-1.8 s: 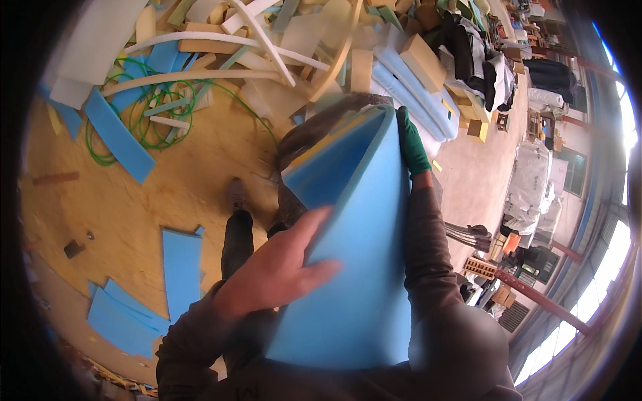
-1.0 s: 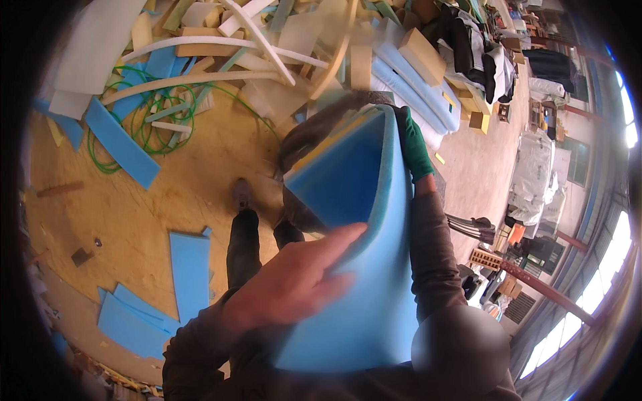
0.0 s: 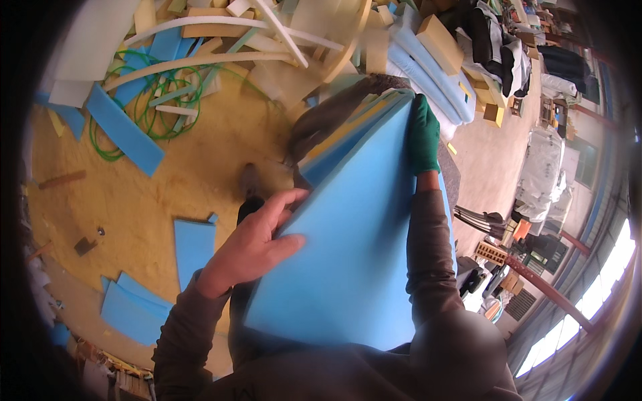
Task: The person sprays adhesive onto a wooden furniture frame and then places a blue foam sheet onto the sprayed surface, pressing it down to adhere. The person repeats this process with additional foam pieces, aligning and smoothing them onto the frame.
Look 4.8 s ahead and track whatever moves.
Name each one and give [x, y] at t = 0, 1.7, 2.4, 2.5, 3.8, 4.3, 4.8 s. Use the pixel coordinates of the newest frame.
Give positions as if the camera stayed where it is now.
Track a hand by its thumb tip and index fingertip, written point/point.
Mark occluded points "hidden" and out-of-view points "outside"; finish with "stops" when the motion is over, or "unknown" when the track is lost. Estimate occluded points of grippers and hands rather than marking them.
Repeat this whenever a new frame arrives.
large blue foam sheet: [351, 241] [357, 224] [369, 217] [376, 212] [399, 245] [409, 257] [419, 263]
left hand: [302, 240]/[302, 193] [282, 206]/[281, 169] [346, 178]/[351, 140] [343, 179]/[349, 138] [412, 133]/[406, 113] [451, 228]/[437, 222] [458, 230]/[447, 220]
right hand: [420, 99]/[408, 102] [389, 99]/[410, 89] [389, 100]/[406, 90] [406, 127]/[425, 114] [406, 283]/[402, 273] [392, 276]/[388, 264] [404, 276]/[398, 267]

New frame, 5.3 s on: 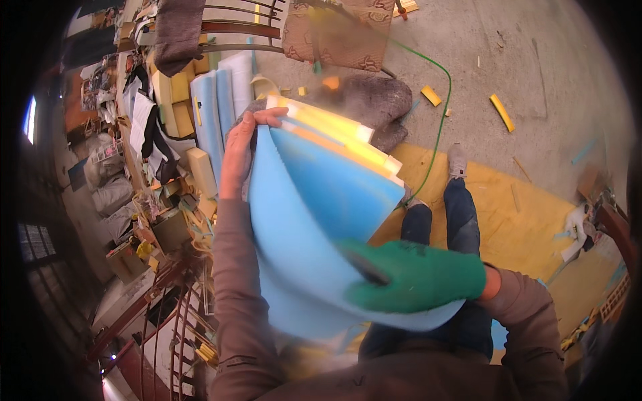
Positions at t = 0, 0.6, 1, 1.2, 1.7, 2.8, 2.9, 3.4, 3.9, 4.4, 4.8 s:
large blue foam sheet: [306, 246] [301, 245] [305, 248] [289, 257] [326, 245] [349, 228] [351, 228] [350, 229] [346, 233] stops
left hand: [249, 110]/[280, 118] [260, 123]/[282, 112] [247, 128]/[266, 128] [242, 121]/[261, 132] [263, 125]/[280, 124] [271, 126]/[278, 130] [271, 126]/[278, 130] [276, 127]/[279, 125] [321, 153]/[316, 143] [375, 187]/[374, 173] [313, 154]/[284, 132]
right hand: [360, 294]/[347, 253] [358, 298]/[340, 262] [347, 293]/[341, 269] [311, 293]/[320, 276] [382, 272]/[370, 236] [420, 233]/[409, 220] [418, 230]/[407, 220] [410, 219]/[404, 193] stops

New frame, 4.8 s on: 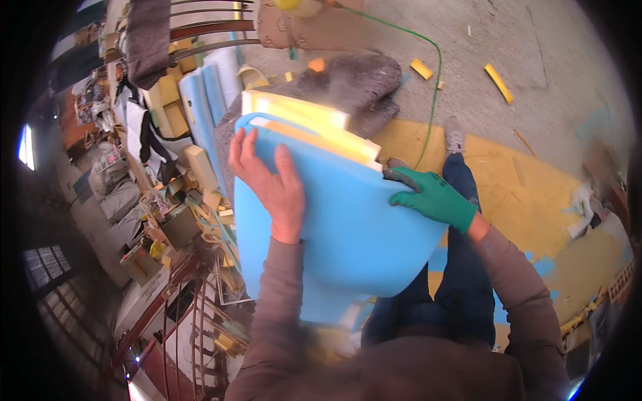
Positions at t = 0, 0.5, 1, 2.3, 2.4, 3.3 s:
large blue foam sheet: [326, 223] [326, 227] [303, 230] [294, 253] [299, 255] [302, 242]
left hand: [285, 149]/[254, 131] [317, 169]/[273, 145] [243, 164]/[260, 159] [305, 265]/[299, 253] [250, 232]/[248, 219] [348, 267]/[342, 248]
right hand: [392, 201]/[389, 173] [399, 204]/[395, 174] [299, 158]/[279, 128] [287, 166]/[272, 139] [287, 167]/[273, 140] [291, 155]/[275, 131]

